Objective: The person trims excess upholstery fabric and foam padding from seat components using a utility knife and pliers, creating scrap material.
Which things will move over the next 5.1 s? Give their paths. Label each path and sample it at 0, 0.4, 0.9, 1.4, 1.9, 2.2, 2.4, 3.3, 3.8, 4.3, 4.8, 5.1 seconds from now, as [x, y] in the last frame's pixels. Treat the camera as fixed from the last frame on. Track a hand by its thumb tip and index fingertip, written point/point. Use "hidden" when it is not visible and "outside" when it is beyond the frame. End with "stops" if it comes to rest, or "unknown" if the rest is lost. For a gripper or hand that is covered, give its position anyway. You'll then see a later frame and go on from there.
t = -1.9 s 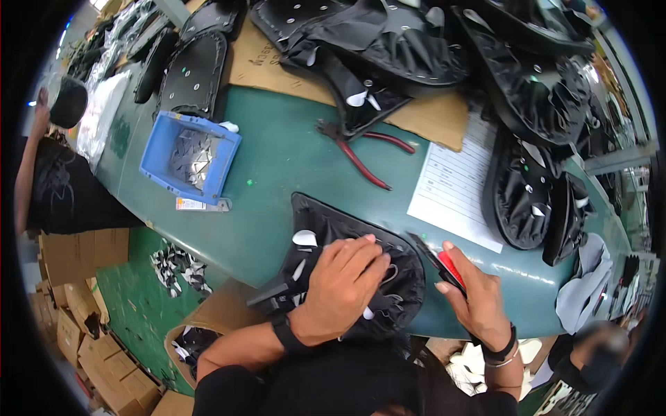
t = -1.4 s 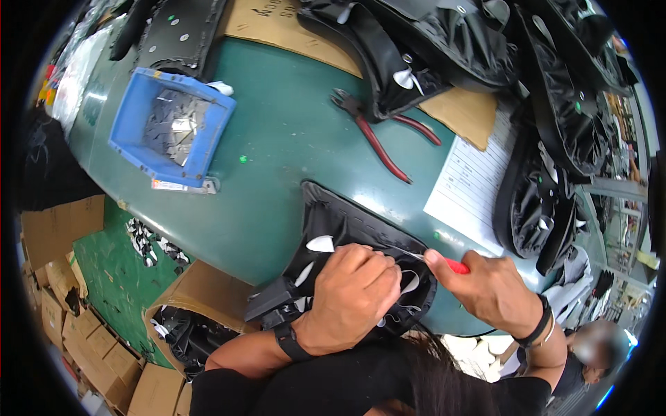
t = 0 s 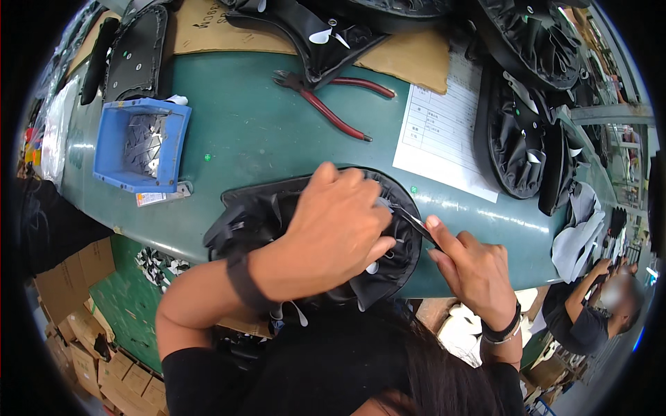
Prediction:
red utility knife: [421, 229] [428, 251] [422, 223] [432, 262] [438, 274] [428, 247] [424, 265] [417, 245] [415, 225] [410, 221] [389, 279] [382, 277]
black upholstered seat pad: [333, 234] [331, 238] [325, 233] [318, 232] [331, 231] [307, 216] [305, 205] [303, 202] [309, 197] [322, 202] [316, 221] [309, 208]
black and white fabric offcut: hidden hidden hidden hidden hidden hidden hidden hidden hidden [342, 208] [319, 175] [308, 260]
left hand: [382, 233]/[361, 229] [396, 208]/[382, 198] [380, 213]/[359, 208] [377, 170]/[355, 180] [387, 208]/[354, 219] [402, 226]/[378, 228] [403, 222]/[375, 231] [392, 230]/[363, 236] [390, 206]/[380, 201] [393, 153]/[355, 175] [284, 82]/[281, 130] [348, 290]/[322, 248]
right hand: [432, 258]/[428, 217] [426, 277]/[439, 232] [428, 249]/[431, 208] [422, 279]/[430, 238] [439, 289]/[442, 255] [434, 272]/[432, 234] [418, 286]/[432, 246] [428, 273]/[423, 230] [416, 253]/[422, 213] [407, 241]/[421, 197] [397, 295]/[390, 259] [400, 298]/[391, 263]

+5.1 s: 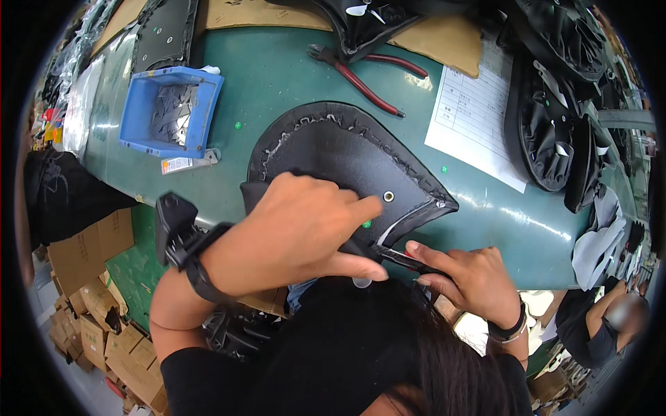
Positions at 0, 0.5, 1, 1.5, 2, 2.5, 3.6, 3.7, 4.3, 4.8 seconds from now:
red utility knife: [408, 261] [474, 215] [452, 232] [451, 242] [488, 196] [444, 208] [468, 215] [459, 216] [461, 217] [388, 250]
black upholstered seat pad: [343, 182] [358, 164] [379, 151] [374, 144] [364, 214] [360, 228] [373, 225] [373, 227] [376, 216] [208, 212]
black and white fabric offcut: [338, 234] [401, 213] [405, 222] [388, 178] [393, 245] [361, 235] [239, 257] [218, 262] hidden hidden
left hand: [375, 268]/[353, 224] [447, 198]/[427, 195] [418, 221]/[387, 219] [384, 154]/[363, 146] [444, 174]/[437, 154] [435, 145]/[395, 152] [161, 281]/[157, 293] [193, 289]/[184, 283] [314, 263]/[308, 248] [195, 268]/[207, 241]
right hand: [424, 284]/[419, 248] [473, 233]/[477, 193] [452, 258]/[451, 213] [448, 271]/[459, 230] [478, 221]/[489, 183] [438, 236]/[456, 195] [442, 235]/[458, 226] [433, 236]/[451, 223] [436, 235]/[451, 221] [365, 274]/[373, 242]

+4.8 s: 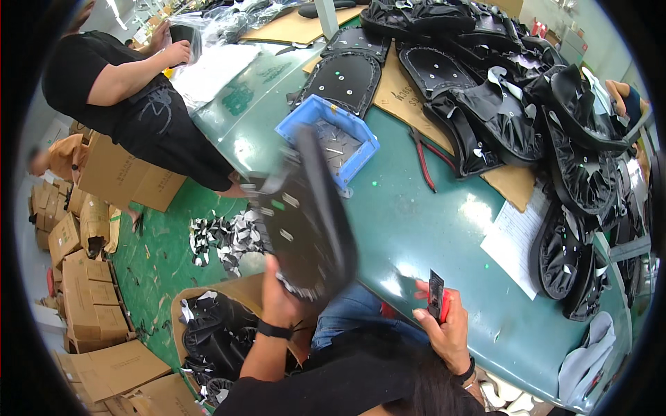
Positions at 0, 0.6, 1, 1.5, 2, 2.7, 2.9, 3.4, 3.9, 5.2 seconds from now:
red utility knife: [438, 300] [465, 299] [475, 298] [500, 292] [490, 284] [481, 318] [474, 318] [468, 287] [471, 302] [466, 270]
black upholstered seat pad: [304, 224] [239, 146] stops
black upholstered seat pad: [465, 140] [465, 140] [466, 139] [422, 257] [421, 265] [425, 258] [431, 254] [424, 264] [433, 253] [419, 269]
left hand: [268, 256]/[287, 244] [234, 179]/[237, 180] [469, 147]/[462, 154] [362, 259]/[364, 258] [424, 303]/[438, 271] [421, 289]/[440, 271] [451, 276]/[453, 268] [442, 298]/[426, 287] [454, 272]/[443, 255] [433, 253]/[426, 246]
right hand: [415, 313]/[429, 291] [452, 303]/[457, 294] [460, 301]/[465, 296] [487, 292]/[493, 281] [484, 297]/[493, 264] [490, 338]/[478, 306] [476, 339]/[481, 304] [477, 314]/[476, 276] [471, 328]/[480, 292] [475, 291]/[474, 259]

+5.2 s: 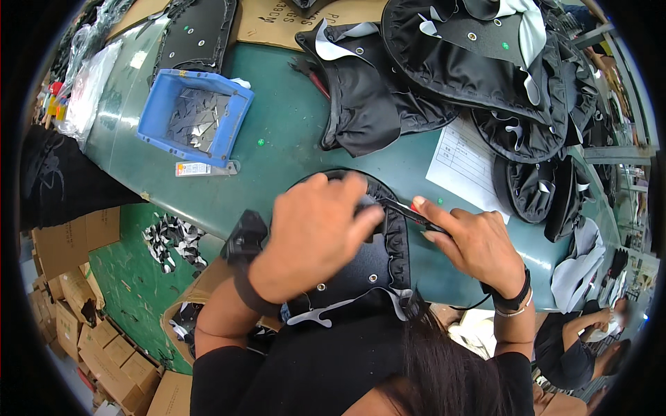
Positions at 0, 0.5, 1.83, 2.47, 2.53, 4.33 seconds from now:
red utility knife: [414, 215] [418, 247] [440, 258] [435, 228] [436, 227] hidden
black upholstered seat pad: [343, 248] [345, 242] [330, 243] [327, 229] [325, 234] [305, 211]
left hand: [360, 212]/[348, 208] [364, 204]/[348, 203] [390, 229]/[391, 212] [388, 191]/[362, 206] [385, 186]/[359, 204] [401, 196]/[385, 193]
right hand: [432, 239]/[421, 200] [420, 270]/[424, 229] [443, 277]/[442, 243] [442, 255]/[445, 224] [441, 254]/[444, 221] unknown

